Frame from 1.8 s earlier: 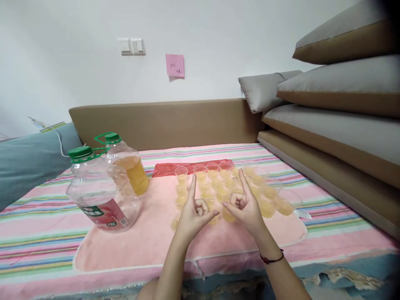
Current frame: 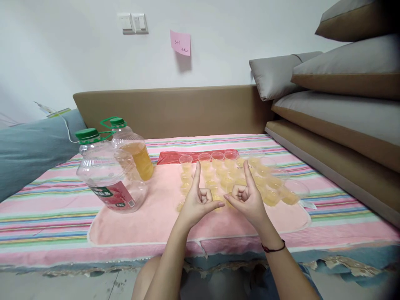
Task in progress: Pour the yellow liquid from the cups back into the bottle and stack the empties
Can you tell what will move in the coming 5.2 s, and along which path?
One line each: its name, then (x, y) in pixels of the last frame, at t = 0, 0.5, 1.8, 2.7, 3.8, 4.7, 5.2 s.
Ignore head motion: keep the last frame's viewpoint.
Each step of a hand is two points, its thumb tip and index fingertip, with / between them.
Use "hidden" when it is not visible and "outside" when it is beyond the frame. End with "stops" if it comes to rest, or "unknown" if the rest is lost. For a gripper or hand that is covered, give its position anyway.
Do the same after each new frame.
clear plastic cup: (181, 208) (181, 208) (185, 205) (202, 217) (214, 226) (217, 229) (219, 230)
clear plastic cup: (292, 195) (292, 195) (293, 194) (276, 191) (226, 208) (231, 214) (233, 213)
left hand: (227, 202)/(195, 166) (179, 192)/(174, 199) (190, 208)/(176, 192) (210, 225)/(197, 204) (221, 240)/(211, 210) (223, 244)/(214, 214) (225, 246)/(216, 215)
right hand: (225, 192)/(243, 162) (251, 198)/(254, 191) (285, 196)/(296, 185) (268, 200)/(279, 175) (237, 210)/(226, 193) (241, 208)/(223, 204) (240, 208)/(226, 208)

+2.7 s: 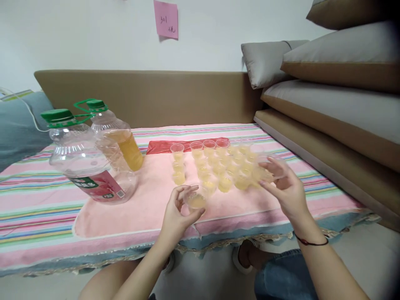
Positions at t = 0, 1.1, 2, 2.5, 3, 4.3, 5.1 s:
clear plastic cup: (196, 203) (207, 209) (210, 211) (212, 212) (213, 216) stops
clear plastic cup: (266, 172) (221, 190) (227, 194) (229, 193) (224, 200) (236, 196) (233, 208)
left hand: (204, 208)/(190, 190) (214, 221)/(204, 194) (216, 224)/(207, 198) (218, 226)/(209, 199) (219, 229)/(211, 202) stops
right hand: (257, 181)/(267, 158) (229, 193)/(219, 177) (233, 190)/(216, 187) (232, 190)/(219, 191) (227, 197)/(216, 202) (241, 190)/(229, 190) (230, 203)/(220, 219)

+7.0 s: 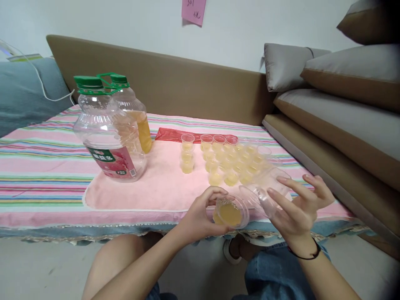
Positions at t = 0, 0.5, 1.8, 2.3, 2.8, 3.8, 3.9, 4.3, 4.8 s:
clear plastic cup: (229, 213) (231, 212) (202, 184) (198, 178) (203, 181) (216, 192) stops
clear plastic cup: (264, 194) (258, 193) (302, 164) (294, 164) stops
clear plastic cup: (267, 173) (267, 173) (267, 173) (267, 173) (281, 166) (263, 152) (261, 152) (255, 152) (254, 153)
left hand: (233, 233)/(229, 198) (229, 230)/(229, 198) (207, 190)/(197, 172) (204, 184)/(193, 167) (210, 186)/(198, 169) (223, 205)/(213, 181) stops
right hand: (264, 192)/(262, 194) (267, 191)/(257, 188) (291, 164)/(301, 165) (287, 165)/(300, 164) (261, 176)/(266, 170) (236, 180)/(241, 163) (237, 179)/(239, 162) stops

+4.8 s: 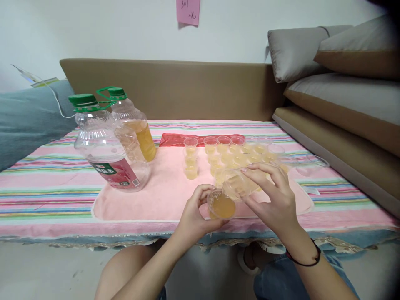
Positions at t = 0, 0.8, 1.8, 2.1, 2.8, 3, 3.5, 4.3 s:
clear plastic cup: (222, 206) (219, 202) (216, 199) stops
clear plastic cup: (240, 184) (244, 181) (284, 167) (279, 167) (276, 165) (276, 166) (282, 166) (296, 169)
left hand: (229, 220)/(217, 192) (226, 218)/(213, 190) (221, 211)/(209, 186) stops
right hand: (245, 186)/(242, 172) (244, 189)/(250, 170) (284, 175)/(289, 159) (282, 173)/(283, 158) (280, 166)/(268, 159) (281, 167)/(266, 161) (286, 168)/(273, 161) (296, 177)/(305, 161)

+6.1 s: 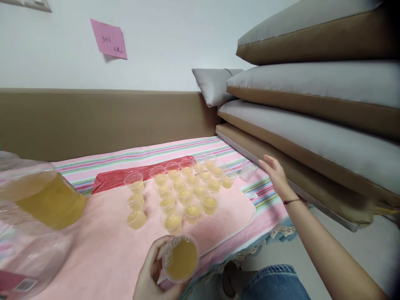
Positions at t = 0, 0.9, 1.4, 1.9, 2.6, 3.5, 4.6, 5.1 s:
clear plastic cup: hidden (159, 284) (106, 293) (73, 266) (91, 257) (84, 260) (86, 264) (86, 264)
right hand: (259, 163)/(262, 157) outside/(153, 261) outside/(123, 263) outside outside outside outside outside

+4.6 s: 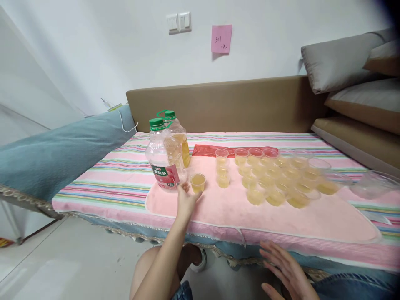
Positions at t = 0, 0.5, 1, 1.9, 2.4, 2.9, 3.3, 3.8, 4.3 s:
clear plastic cup: (198, 183) (198, 183) (198, 183) (198, 183) (198, 183) (198, 183) (198, 184) (198, 184) (198, 169)
green bottle cap: (156, 122) (156, 122) (152, 125) (163, 111) (190, 167) (193, 171) stops
left hand: (201, 191)/(186, 182) (142, 162)/(151, 167) (174, 167)/(141, 159) stops
right hand: (265, 282)/(267, 245) (206, 170)/(204, 159) (142, 133)/(158, 129) (163, 121)/(160, 111) (194, 171)/(187, 161) (199, 163)/(198, 155) (195, 192)/(205, 180) (188, 185)/(202, 175) (188, 169)/(199, 157)

